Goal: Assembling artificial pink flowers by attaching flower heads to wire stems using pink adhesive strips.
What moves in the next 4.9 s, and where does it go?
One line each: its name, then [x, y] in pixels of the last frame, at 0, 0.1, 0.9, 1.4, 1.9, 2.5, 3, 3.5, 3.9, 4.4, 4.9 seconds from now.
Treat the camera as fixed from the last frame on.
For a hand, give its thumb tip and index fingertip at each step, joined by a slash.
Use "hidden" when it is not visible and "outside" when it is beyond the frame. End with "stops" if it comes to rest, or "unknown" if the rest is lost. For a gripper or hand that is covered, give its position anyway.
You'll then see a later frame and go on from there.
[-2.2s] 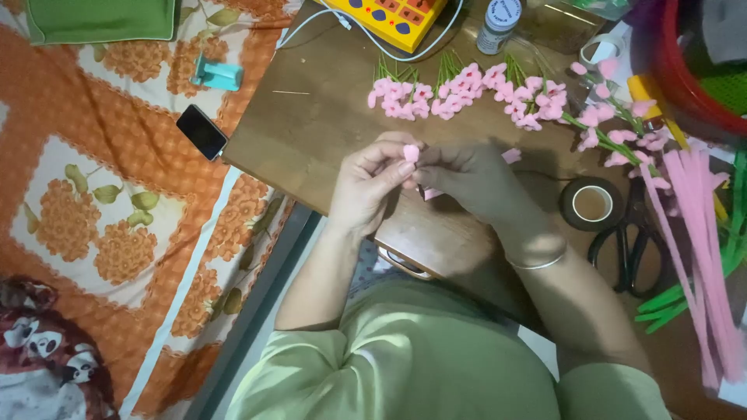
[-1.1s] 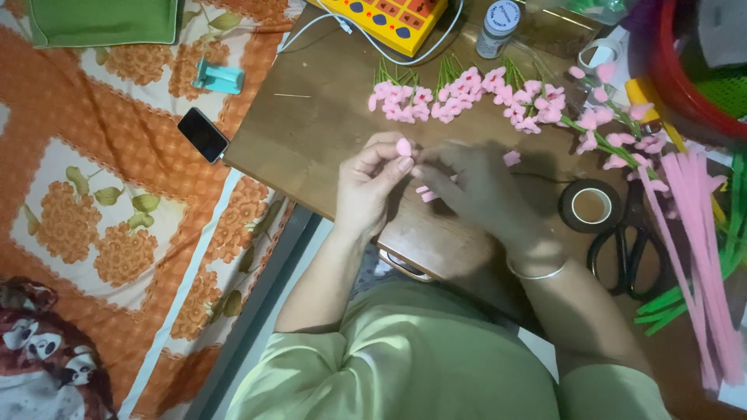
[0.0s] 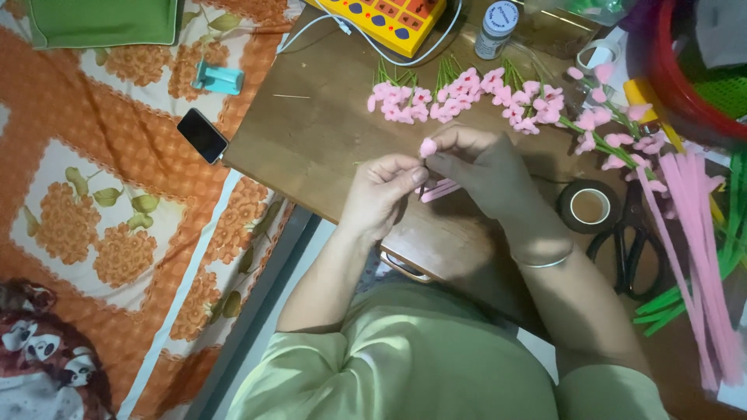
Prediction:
pink flower bud on brown wrapped stem: [427, 150] [428, 151] [403, 136] [407, 136] [406, 133] [386, 124] [399, 117] [398, 114] [401, 118] [400, 115] [413, 119]
left hand: [427, 171]/[426, 165] [428, 170]/[427, 163] [402, 158]/[404, 160] [405, 158]/[407, 157] [406, 153]/[410, 154] [386, 151]/[389, 150] [394, 147]/[398, 149] [394, 146]/[400, 150] [399, 150]/[401, 151] [399, 152]/[402, 148] [403, 154]/[406, 153]
right hand: [423, 162]/[423, 162] [418, 169]/[424, 154] [393, 144]/[402, 157] [399, 153]/[400, 147] [387, 148]/[391, 143] [377, 127]/[379, 138] [386, 123]/[391, 136] [381, 140]/[388, 132] [379, 145]/[379, 132] [381, 139]/[394, 142] [394, 134]/[409, 144]

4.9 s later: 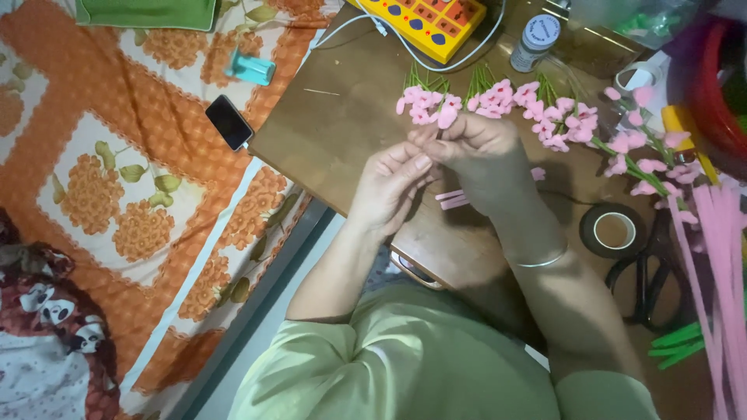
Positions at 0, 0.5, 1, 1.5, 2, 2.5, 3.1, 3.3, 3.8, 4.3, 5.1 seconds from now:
pink flower bud on brown wrapped stem: [444, 125] [448, 125] [448, 126] [451, 126] [450, 120] [445, 124] [448, 123] [451, 123] [468, 108] [452, 119] [414, 146]
left hand: [429, 158]/[432, 158] [430, 163]/[434, 163] [432, 162]/[434, 164] [429, 163]/[431, 163] [426, 162]/[426, 162] [424, 160]/[427, 154] [423, 161]/[423, 161] [422, 163]/[425, 161] [418, 172]/[421, 184] [434, 158]/[422, 157] [392, 157]/[393, 154]
right hand: [424, 138]/[437, 149] [428, 137]/[430, 144] [422, 147]/[428, 150] [427, 144]/[435, 149] [424, 143]/[429, 149] [421, 147]/[416, 142] [421, 141]/[420, 137] [423, 143]/[423, 146] [444, 121]/[440, 133] [429, 131]/[432, 138] [474, 150]/[485, 92]

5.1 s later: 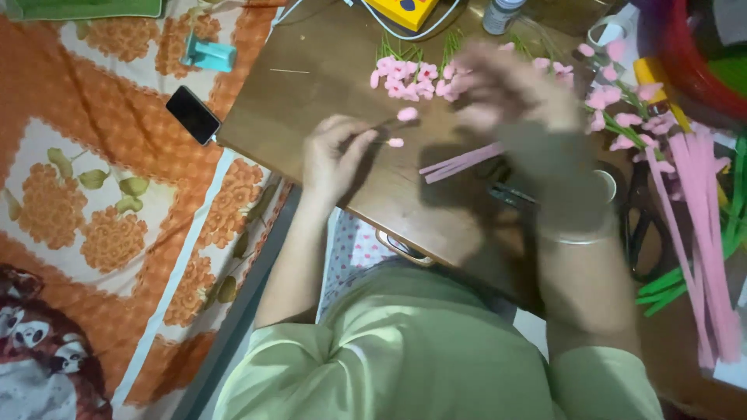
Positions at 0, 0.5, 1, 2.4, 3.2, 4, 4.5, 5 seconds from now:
pink pipe cleaner: [460, 159] [460, 159] [477, 144] [403, 107] [402, 112] [380, 101] [368, 138] [383, 171]
left hand: [373, 133]/[373, 130] [352, 134]/[374, 116] [432, 171]/[441, 166] [323, 130]/[373, 124] [324, 135]/[375, 134] [376, 140]/[386, 160] [373, 141]/[387, 171] [390, 160]/[395, 159]
right hand: [459, 115]/[467, 50] [538, 129]/[539, 109] [543, 132]/[543, 123] [393, 109]/[390, 106] [389, 117]/[383, 119] [378, 118]/[388, 100] [384, 137]/[375, 134] [394, 149]/[383, 141]

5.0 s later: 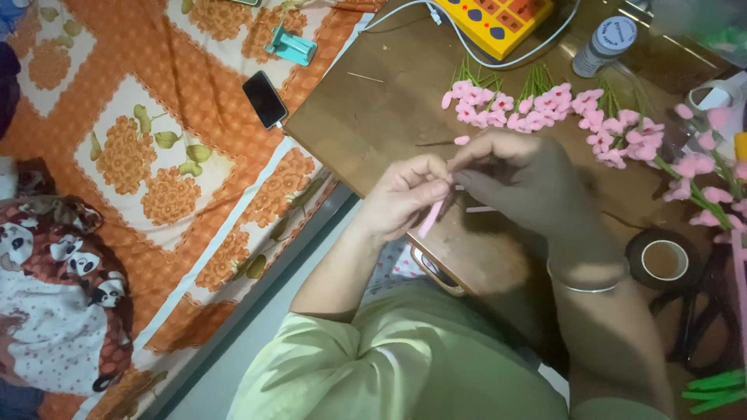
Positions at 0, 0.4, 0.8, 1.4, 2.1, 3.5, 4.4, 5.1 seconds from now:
pink pipe cleaner: [441, 196] [439, 174] [438, 172] [424, 178] [420, 192] [426, 168] [431, 171] [426, 156]
left hand: [448, 185]/[452, 185] [443, 180]/[445, 171] [438, 179]/[438, 173] [430, 177]/[431, 173] [432, 191]/[431, 187] [430, 180]/[428, 167] [433, 180]/[430, 172] [416, 156]/[417, 153]
right hand: [457, 177]/[447, 167] [460, 167]/[452, 155] [449, 172]/[439, 156] [437, 171]/[434, 180] [439, 184]/[442, 184] [433, 166]/[435, 172] [436, 176]/[438, 177] [455, 164]/[446, 156]

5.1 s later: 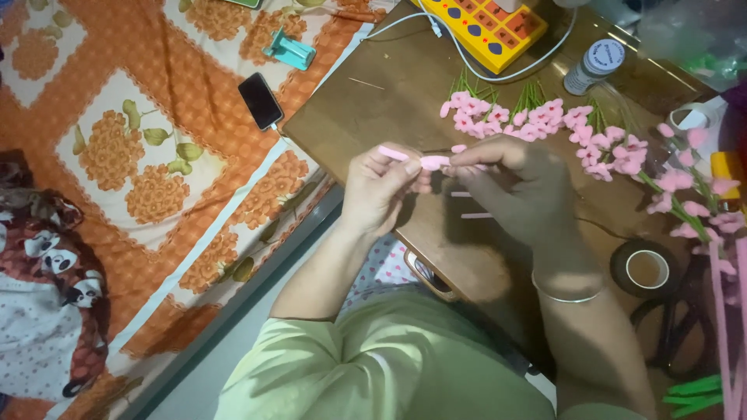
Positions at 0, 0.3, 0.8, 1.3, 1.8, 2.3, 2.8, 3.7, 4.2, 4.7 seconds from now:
pink pipe cleaner: [430, 162] [430, 160] [433, 159] [439, 164] [441, 163] [439, 162] [440, 175] [441, 184] [444, 179] [447, 180]
left hand: [418, 162]/[419, 159] [420, 160]/[416, 158] [428, 163]/[422, 159] [440, 172]/[430, 172] [447, 173]/[438, 172] [439, 173]/[431, 167] [442, 180]/[438, 173] [437, 186]/[434, 182] [449, 190]/[443, 183] [444, 189]/[441, 186]
right hand: [459, 170]/[451, 162] [455, 176]/[448, 162] [453, 174]/[451, 157] [459, 152]/[457, 142] [456, 157]/[459, 150] [459, 164]/[455, 153] [455, 173]/[444, 164] [449, 186]/[437, 173] [449, 177]/[440, 166] [451, 183]/[445, 167]

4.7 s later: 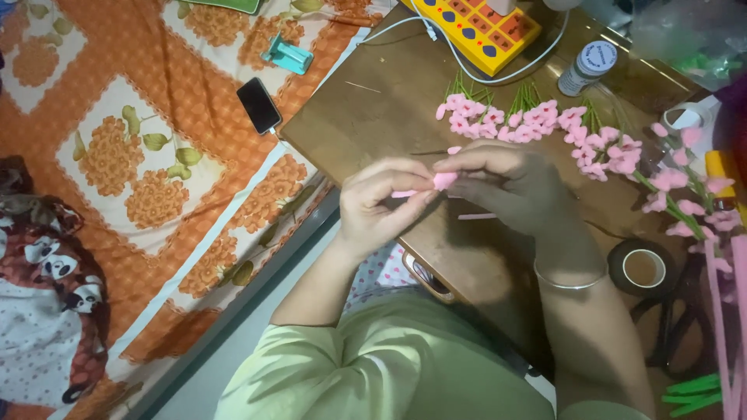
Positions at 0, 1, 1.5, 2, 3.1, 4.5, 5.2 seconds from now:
pink pipe cleaner: [441, 181] [430, 172] [427, 171] [422, 178] [427, 171] stops
left hand: [438, 190]/[435, 187] [427, 175]/[423, 172] [424, 173]/[418, 171] [422, 184]/[419, 183] [417, 177]/[421, 174] [424, 176]/[422, 173] [424, 177]/[422, 175]
right hand: [445, 184]/[439, 168] [446, 169]/[441, 168] [445, 165]/[439, 166] [436, 175]/[434, 178] [439, 169]/[434, 158] [446, 162]/[430, 164] [438, 179]/[430, 165]

